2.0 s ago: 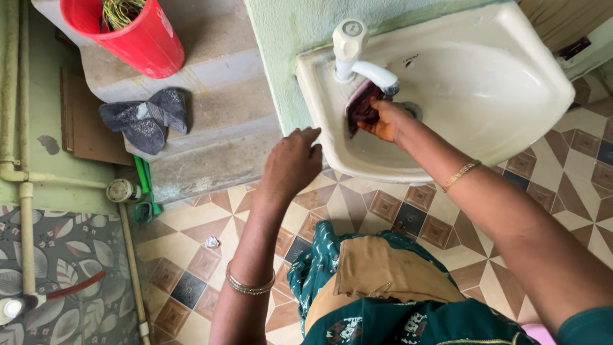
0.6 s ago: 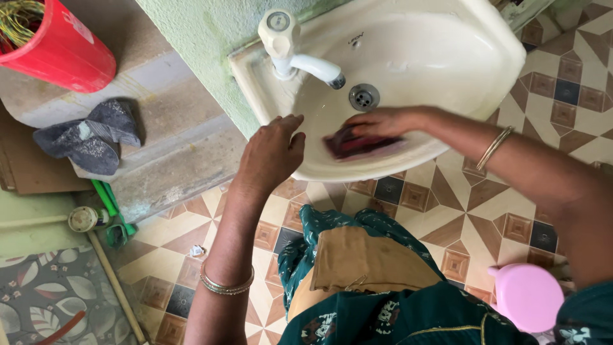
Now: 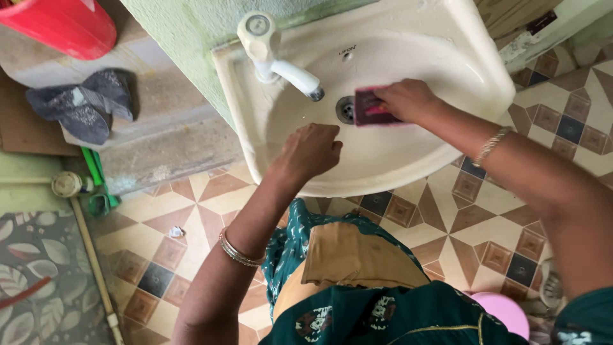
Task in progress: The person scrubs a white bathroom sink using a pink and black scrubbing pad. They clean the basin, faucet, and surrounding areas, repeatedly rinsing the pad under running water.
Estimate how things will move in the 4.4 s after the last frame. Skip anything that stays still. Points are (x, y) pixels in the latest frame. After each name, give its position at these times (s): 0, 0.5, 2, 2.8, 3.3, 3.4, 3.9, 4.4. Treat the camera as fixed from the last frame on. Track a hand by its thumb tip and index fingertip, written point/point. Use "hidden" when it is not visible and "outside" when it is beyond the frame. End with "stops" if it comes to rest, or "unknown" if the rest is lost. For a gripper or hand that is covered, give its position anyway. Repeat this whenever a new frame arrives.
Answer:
pink and black scrubbing pad: (380, 105) (387, 125) (435, 106) (371, 118) (368, 66) (339, 71) (343, 75) (360, 66)
left hand: (335, 143)/(330, 145) (336, 133)/(336, 130) (341, 128)/(346, 122) (339, 137)/(341, 130) (353, 140)/(350, 133) (351, 139)/(348, 133) (362, 138)/(330, 99) (385, 127)/(341, 98)
right hand: (374, 114)/(377, 101) (379, 130)/(370, 121) (426, 101)/(428, 105) (370, 119)/(359, 107) (380, 89)/(355, 86) (356, 93)/(333, 98) (363, 99)/(356, 102) (378, 86)/(358, 94)

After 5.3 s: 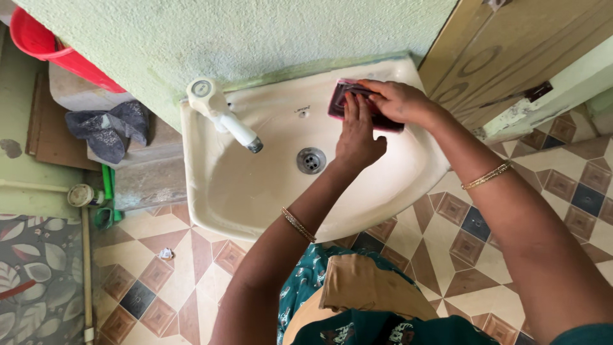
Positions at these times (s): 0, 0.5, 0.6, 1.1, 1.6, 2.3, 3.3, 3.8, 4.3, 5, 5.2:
pink and black scrubbing pad: (364, 104) (382, 101) (390, 111) (307, 109) (315, 118) (276, 141) (314, 193) (308, 193) (335, 154) (361, 175) (360, 192)
left hand: (382, 140)/(357, 96) (400, 141)/(380, 99) (394, 153)/(391, 117) (341, 158)/(315, 125) (348, 165)/(319, 125) (306, 183)/(296, 171) (262, 197)/(271, 192) (282, 196)/(286, 193) (255, 179)/(265, 179) (269, 184)/(277, 184) (266, 178)/(272, 177)
right hand: (372, 98)/(360, 81) (389, 102)/(400, 81) (393, 113)/(406, 91) (312, 125)/(292, 112) (317, 126)/(297, 112) (294, 151)/(274, 159) (319, 193)/(308, 182) (314, 191)/(303, 179) (340, 161)/(343, 152) (358, 175)/(366, 169) (342, 189)/(353, 182)

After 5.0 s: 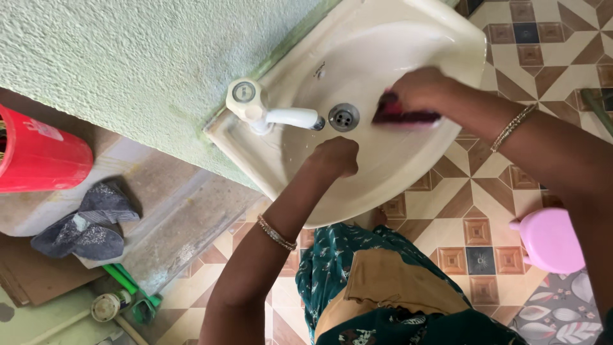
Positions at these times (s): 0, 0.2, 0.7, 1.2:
pink and black scrubbing pad: (404, 110) (424, 121) (374, 172) (347, 180)
left hand: (341, 166)/(343, 163) (337, 162)/(337, 159) (347, 171)/(347, 151) (318, 173)/(325, 172)
right hand: (405, 111)/(404, 103) (408, 128)/(406, 119) (365, 157)/(354, 153) (353, 166)/(335, 156)

